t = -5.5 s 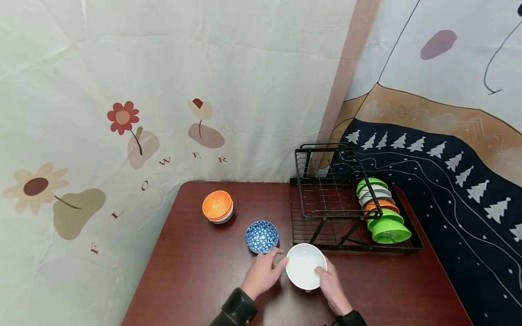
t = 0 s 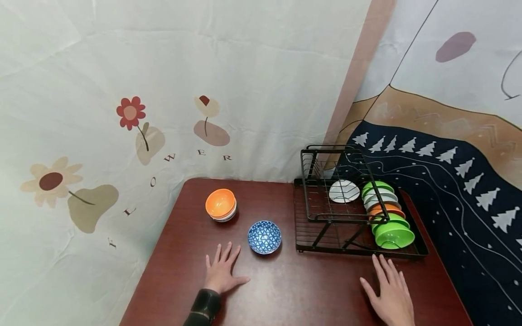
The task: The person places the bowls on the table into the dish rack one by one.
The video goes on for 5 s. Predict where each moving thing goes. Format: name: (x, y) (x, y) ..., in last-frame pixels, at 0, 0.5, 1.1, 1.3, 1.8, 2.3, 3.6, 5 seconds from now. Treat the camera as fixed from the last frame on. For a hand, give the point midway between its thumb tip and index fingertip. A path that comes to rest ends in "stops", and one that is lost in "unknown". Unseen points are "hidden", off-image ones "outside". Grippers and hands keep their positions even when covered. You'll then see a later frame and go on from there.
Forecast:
blue patterned bowl: (264, 237) (264, 237) (264, 237) (264, 236) (264, 242) (282, 261) (299, 275) (379, 271)
left hand: (246, 265) (246, 265) (250, 241) (256, 241) (254, 243) (268, 256) (288, 270) (249, 270)
right hand: (371, 267) (361, 280) stops

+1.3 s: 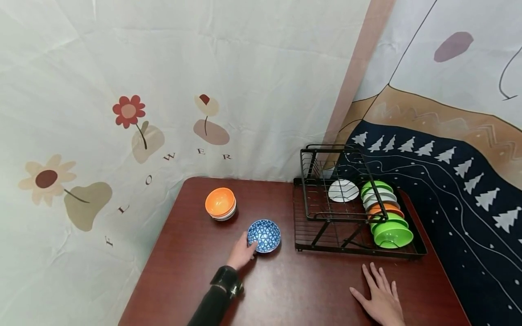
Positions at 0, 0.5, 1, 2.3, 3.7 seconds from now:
blue patterned bowl: (263, 235) (263, 241) (281, 260) (298, 274) (378, 270)
left hand: (255, 240) (253, 242) (267, 255) (286, 269) (248, 269)

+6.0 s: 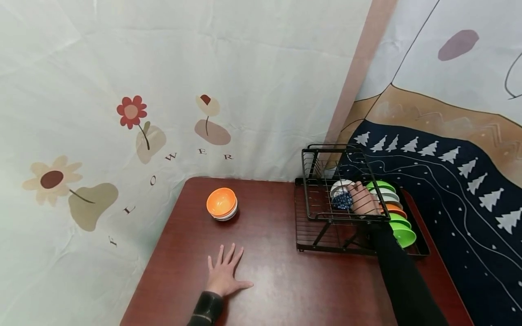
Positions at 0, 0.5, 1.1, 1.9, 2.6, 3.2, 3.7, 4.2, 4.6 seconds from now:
orange bowl: (222, 201) (222, 201) (222, 201) (222, 201) (222, 201) (221, 201) (229, 213) (249, 236) (268, 244)
white bowl: (225, 217) (225, 217) (225, 217) (225, 217) (225, 217) (227, 216) (233, 230) (252, 256) hidden

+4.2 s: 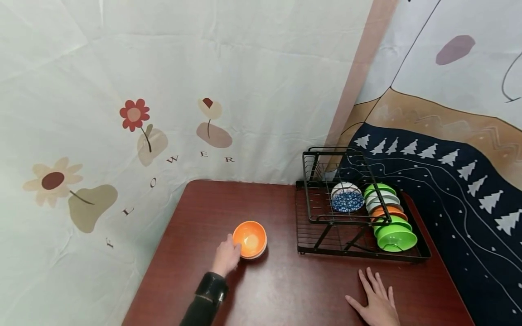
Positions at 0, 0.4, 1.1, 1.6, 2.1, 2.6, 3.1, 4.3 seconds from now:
orange bowl: (250, 238) (269, 246) (269, 246) (279, 257) (287, 261) (308, 275) (323, 274) (390, 264)
orange bowl: hidden (270, 265) (267, 250) stops
left hand: (235, 239) (254, 245) (256, 237) (264, 250) (274, 252) (295, 269) (289, 258) unknown

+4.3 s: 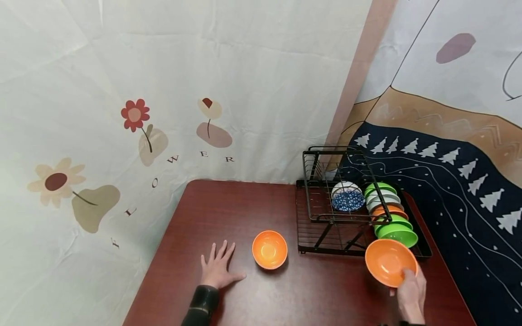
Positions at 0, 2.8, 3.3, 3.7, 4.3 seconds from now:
orange bowl: (391, 263) (349, 208) stops
right hand: (412, 265) (366, 208) (377, 235) (378, 267) (364, 285)

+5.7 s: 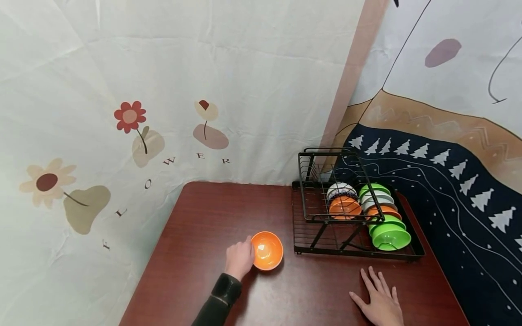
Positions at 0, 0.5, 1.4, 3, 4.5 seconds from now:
orange bowl: (266, 250) (265, 247) (281, 256) hidden (341, 210)
left hand: (252, 242) (252, 241) (268, 250) (236, 249) (238, 261)

